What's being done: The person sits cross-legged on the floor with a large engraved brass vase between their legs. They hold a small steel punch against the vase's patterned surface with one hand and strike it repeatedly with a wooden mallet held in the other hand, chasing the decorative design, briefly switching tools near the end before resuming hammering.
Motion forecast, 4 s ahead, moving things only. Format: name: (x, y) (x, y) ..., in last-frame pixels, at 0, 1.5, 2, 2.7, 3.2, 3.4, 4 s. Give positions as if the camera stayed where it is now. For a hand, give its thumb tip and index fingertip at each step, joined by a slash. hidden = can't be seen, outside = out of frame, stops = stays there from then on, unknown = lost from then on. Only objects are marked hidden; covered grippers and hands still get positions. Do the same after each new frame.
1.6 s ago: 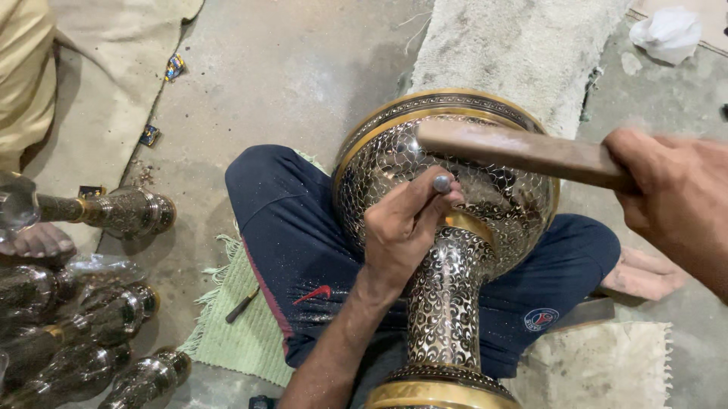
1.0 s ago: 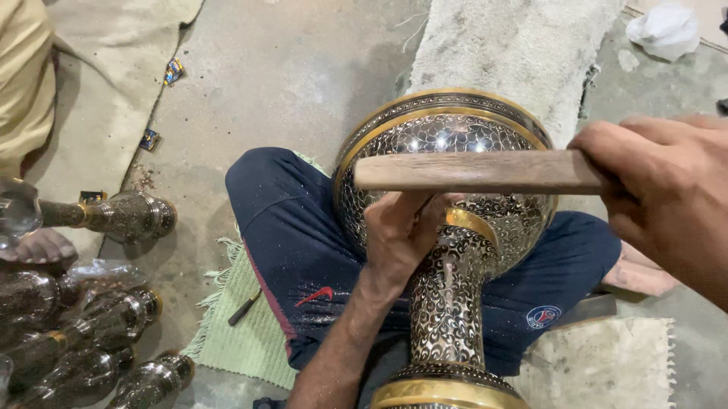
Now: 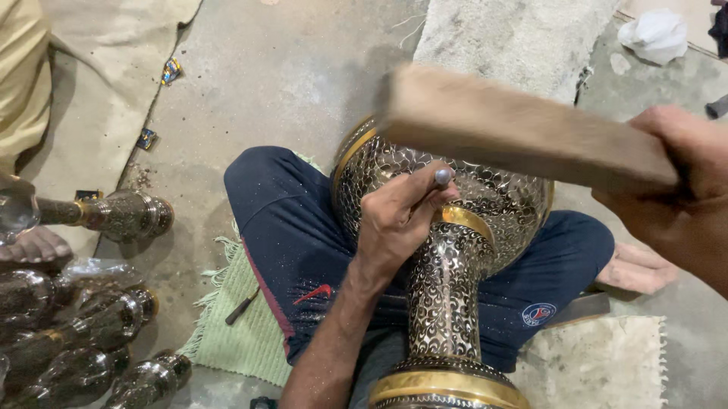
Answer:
wooden mallet stick: (535, 134) (528, 159) (559, 126) (522, 158) (528, 152) (515, 148) (511, 130)
small steel punch: (441, 180) (438, 182) (440, 180) (424, 184) (443, 179) (444, 177) (448, 172)
left hand: (448, 194)/(445, 182) (455, 193)/(449, 168) (455, 196)/(450, 163) (446, 192)/(446, 175) (459, 195)/(453, 163) stops
right hand: (591, 186)/(595, 160) (627, 190)/(625, 165) (609, 174)/(645, 147) (615, 182)/(610, 164) (609, 173)/(609, 155) (606, 171)/(601, 151) (583, 164)/(585, 150)

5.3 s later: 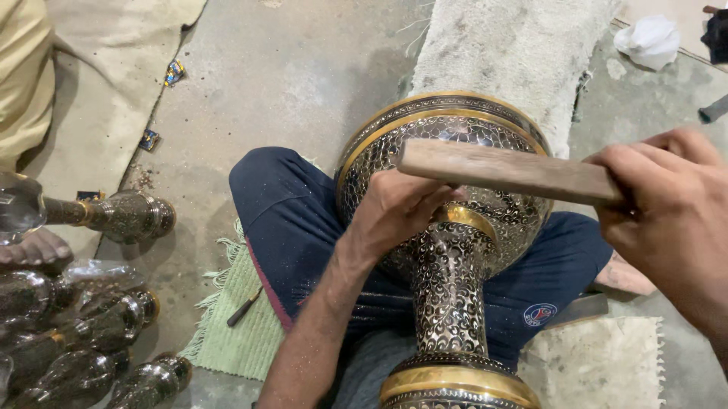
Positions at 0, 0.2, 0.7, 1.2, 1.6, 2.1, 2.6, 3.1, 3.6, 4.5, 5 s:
wooden mallet stick: (518, 173) (528, 178) (529, 186) (585, 164) (597, 180) (604, 172) (529, 212) (559, 199) (577, 214) (649, 227) (546, 186)
small steel punch: hidden hidden hidden (466, 185) (466, 187) (467, 186) (469, 187) (470, 189) (472, 191) (475, 197) (400, 176)
left hand: (458, 194)/(461, 177) (460, 197)/(464, 176) (459, 197)/(468, 179) (455, 198)/(475, 172) (456, 204)/(473, 179) (456, 202)/(475, 174) (459, 206)/(473, 181) (457, 206)/(476, 179) (455, 204)/(474, 185) (452, 209)/(477, 187) (418, 192)/(417, 163)
right hand: (604, 192)/(595, 167) (608, 199)/(599, 173) (612, 221)/(605, 193) (575, 248)/(607, 211) (578, 260)/(589, 235) (574, 245)/(590, 237) (581, 271)/(592, 249) (566, 265)/(586, 245) (574, 263)/(585, 245) (584, 259)/(596, 228) (575, 242)/(584, 201)

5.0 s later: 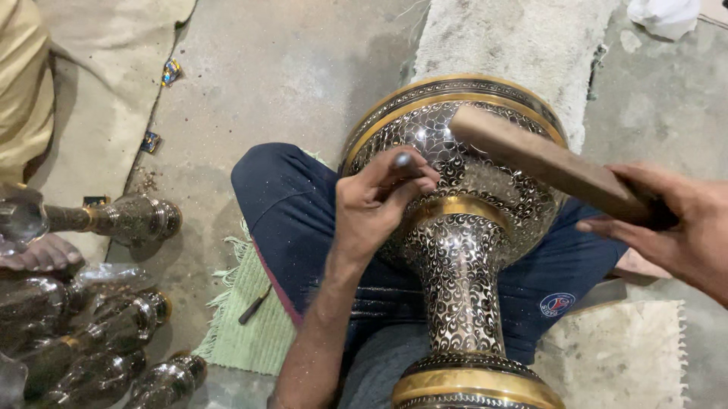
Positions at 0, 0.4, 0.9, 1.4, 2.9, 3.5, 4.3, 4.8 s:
wooden mallet stick: (560, 167) (510, 135) (453, 144) (449, 144) (433, 152) (425, 112) (445, 154) (477, 134)
small steel punch: (403, 165) (412, 171) hidden hidden hidden (398, 173) (400, 177) (402, 180)
left hand: (423, 181)/(421, 149) (425, 181)/(421, 152) (419, 184)/(418, 169) (418, 181)/(418, 165) (413, 182)/(414, 164) (412, 183)/(415, 166) (408, 181)/(416, 170) (425, 189)/(421, 164)
right hand: (592, 226)/(602, 182) (599, 147)/(588, 129) (570, 144)/(554, 128) (563, 142)/(550, 129) (534, 160)/(528, 129) (530, 160)/(534, 134) (554, 166)/(564, 150) (571, 143)/(572, 131)

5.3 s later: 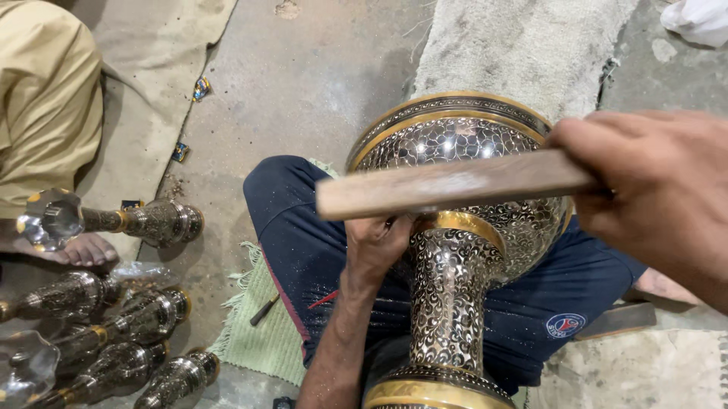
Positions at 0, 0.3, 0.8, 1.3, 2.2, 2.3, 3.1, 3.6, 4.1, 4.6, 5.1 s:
wooden mallet stick: (461, 183) (474, 183) (691, 254) (633, 256) (583, 257) (589, 250) (642, 197) (578, 222) (649, 212) (582, 223) (719, 243)
small steel punch: (348, 191) (315, 189) (266, 185) (285, 167) (532, 202) (522, 194) (521, 202) (526, 203) (530, 204) (533, 208) (536, 212)
left hand: (423, 202)/(427, 192) (428, 208)/(426, 192) (295, 190)/(283, 177) (310, 182)/(305, 161) (502, 213)/(532, 189) (504, 216)/(537, 187) (496, 221)/(527, 188) (500, 217)/(534, 185) (502, 216)/(533, 189) (502, 213)/(537, 198) (504, 218)/(535, 202)
right hand: (577, 182)/(566, 153) (579, 185)/(566, 156) (626, 228)/(655, 230) (692, 385)/outside (570, 328)/(589, 298) (579, 326)/(605, 299) (627, 292)/(647, 272) (615, 283)/(639, 271) (612, 290)/(634, 283) (608, 292)/(626, 270) (601, 299)/(618, 290)

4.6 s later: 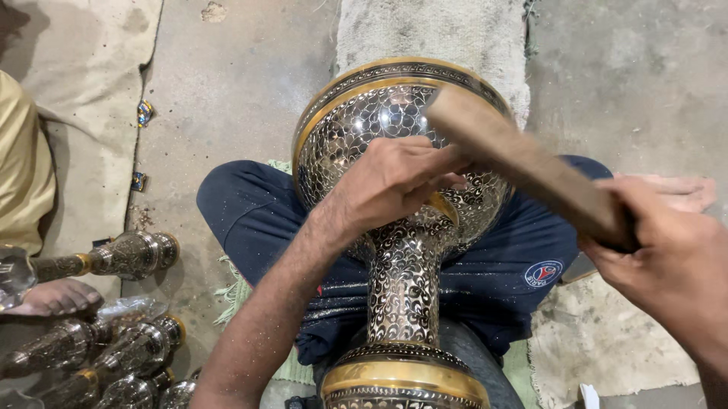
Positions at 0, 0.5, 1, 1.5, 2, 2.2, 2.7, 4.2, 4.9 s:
wooden mallet stick: (532, 168) (666, 159) (638, 176) (585, 155) (638, 187) (610, 202) (557, 200) (655, 197) (633, 195)
small steel punch: (478, 164) (482, 167) (484, 173) (481, 175) (485, 173) (485, 176) (486, 178) (492, 177) (496, 181)
left hand: (452, 175)/(478, 152) (454, 179)/(477, 157) (455, 187)/(484, 158) (456, 184)/(483, 164) (461, 192)/(487, 160) (460, 194)/(486, 165) (459, 200)/(490, 166) (468, 194)/(496, 163) (461, 203)/(500, 168)
right hand: (568, 231)/(582, 206) (566, 239)/(581, 227) (560, 241)/(581, 229) (565, 252)/(584, 224) (563, 245)/(584, 237) (557, 251)/(581, 243) (571, 248)/(588, 220) (561, 249)/(575, 238) (560, 250)/(579, 238)

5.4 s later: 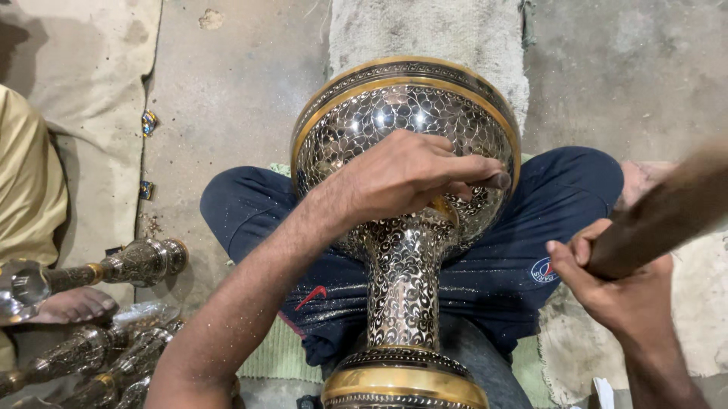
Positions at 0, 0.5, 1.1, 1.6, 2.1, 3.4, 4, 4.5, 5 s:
wooden mallet stick: (660, 216) (547, 209) (601, 213) (614, 219) (612, 243) (625, 182) (547, 186) (538, 187) (666, 183)
small steel punch: (496, 181) (495, 183) (498, 185) (498, 191) (485, 148) (492, 173) hidden hidden (492, 183)
left hand: (464, 190)/(501, 165) (468, 192)/(500, 172) (464, 189)/(503, 176) (467, 188)/(503, 178) (472, 170)/(497, 143) (459, 183)/(493, 158) (458, 180)/(492, 163) (465, 184)/(490, 166) (459, 194)/(489, 170)
right hand: (556, 253)/(577, 248) (546, 250)/(563, 245) (542, 252)/(555, 249) (554, 242)/(563, 233) (533, 248)/(547, 239) (572, 245)/(591, 224) (583, 228)/(599, 214) (571, 220)/(584, 215) (574, 234)/(586, 224)

